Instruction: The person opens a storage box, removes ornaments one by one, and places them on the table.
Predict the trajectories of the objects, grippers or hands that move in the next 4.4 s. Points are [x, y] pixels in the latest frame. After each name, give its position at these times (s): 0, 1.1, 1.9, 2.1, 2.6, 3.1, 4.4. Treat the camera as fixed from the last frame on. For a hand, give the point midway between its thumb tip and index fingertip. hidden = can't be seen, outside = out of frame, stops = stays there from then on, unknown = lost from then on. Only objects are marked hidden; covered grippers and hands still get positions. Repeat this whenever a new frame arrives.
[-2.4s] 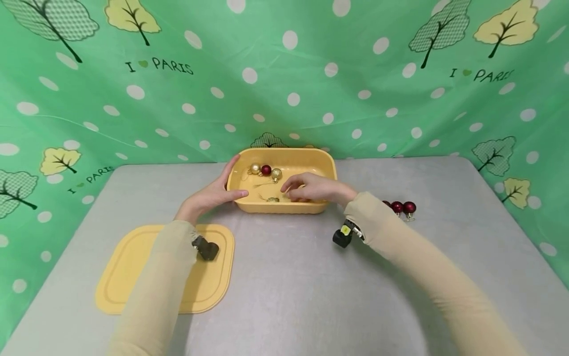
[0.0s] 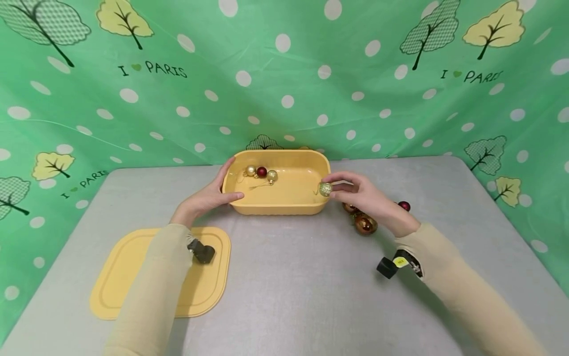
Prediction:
small glittery gold ornament: [325, 189] [383, 215] [374, 224] stops
right hand: [324, 188] [383, 216] [374, 226] [373, 225] [379, 220] [376, 225] [358, 202]

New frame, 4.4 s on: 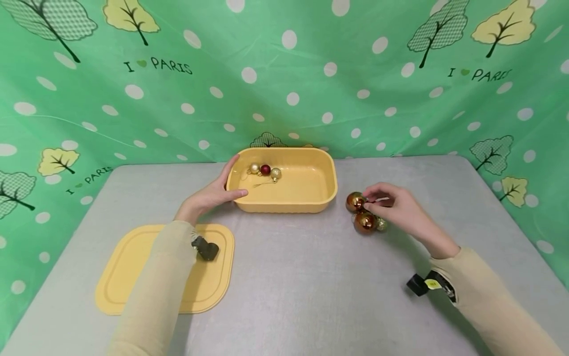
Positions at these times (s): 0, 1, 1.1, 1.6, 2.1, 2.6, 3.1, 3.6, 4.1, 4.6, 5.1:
small dark red ornament: [265, 169] [265, 169] [265, 169] [265, 169] [263, 169] [262, 167] [258, 179] [256, 187] [250, 189] [251, 186] [263, 180]
right hand: [363, 201] [297, 185] [293, 186] [276, 180] [261, 173] [254, 168] [254, 181] [254, 187] [244, 191] [245, 188] [258, 182]

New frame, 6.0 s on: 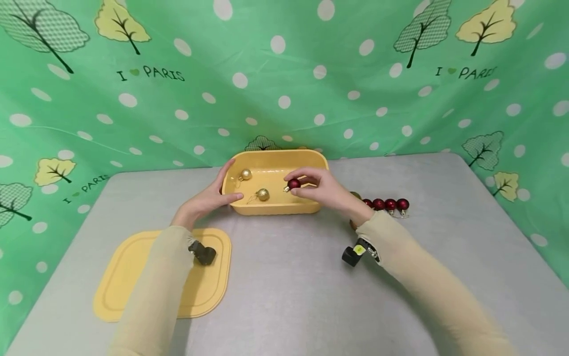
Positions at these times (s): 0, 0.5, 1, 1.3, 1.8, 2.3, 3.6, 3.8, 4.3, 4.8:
small dark red ornament: [293, 184] [319, 190] [345, 196] [362, 199] [387, 207] [393, 219] [387, 222] stops
right hand: [285, 186] [314, 191] [340, 197] [358, 200] [383, 206] [390, 219] [388, 225] [386, 224] [389, 222] [378, 210]

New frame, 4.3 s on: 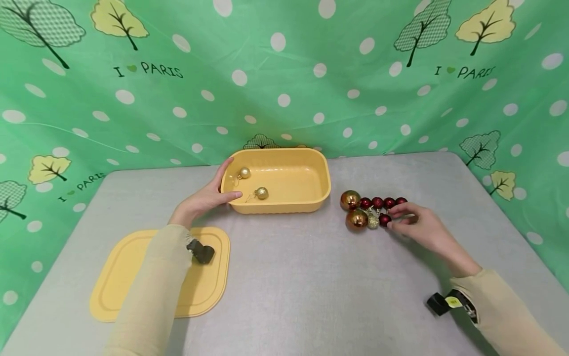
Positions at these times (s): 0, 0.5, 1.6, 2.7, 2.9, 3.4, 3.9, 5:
small matte gold ornament: [262, 193] [262, 193] [262, 193] [262, 193] [260, 193] [260, 193] [265, 188] [329, 195]
right hand: [388, 220] [378, 209] [306, 190] [261, 189] [256, 192] [254, 194] [259, 190] [328, 196]

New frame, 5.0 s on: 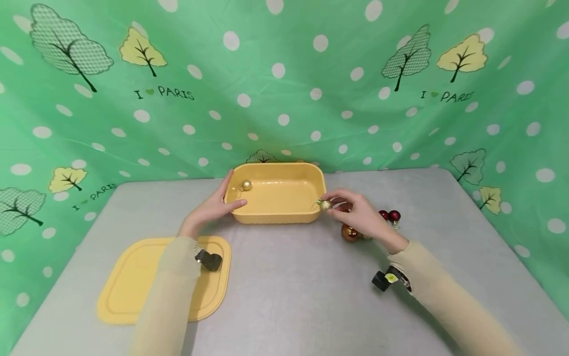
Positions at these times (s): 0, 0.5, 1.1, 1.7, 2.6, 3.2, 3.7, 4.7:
small matte gold ornament: [325, 205] [353, 213] [381, 219] [391, 228] [388, 232] stops
right hand: [323, 206] [351, 213] [380, 219] [391, 228] [387, 232] [387, 219] [350, 210] [294, 198]

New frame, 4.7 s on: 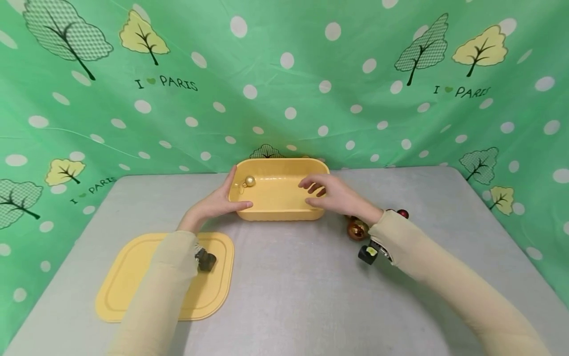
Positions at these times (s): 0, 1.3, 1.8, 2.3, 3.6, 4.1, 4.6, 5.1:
small shiny gold ornament: [250, 181] [250, 181] [249, 181] [250, 183] [248, 193] [248, 192] [250, 190] [265, 189]
right hand: [300, 195] [250, 191] [243, 186] [243, 186] [243, 195] [243, 194] [246, 191] [260, 190]

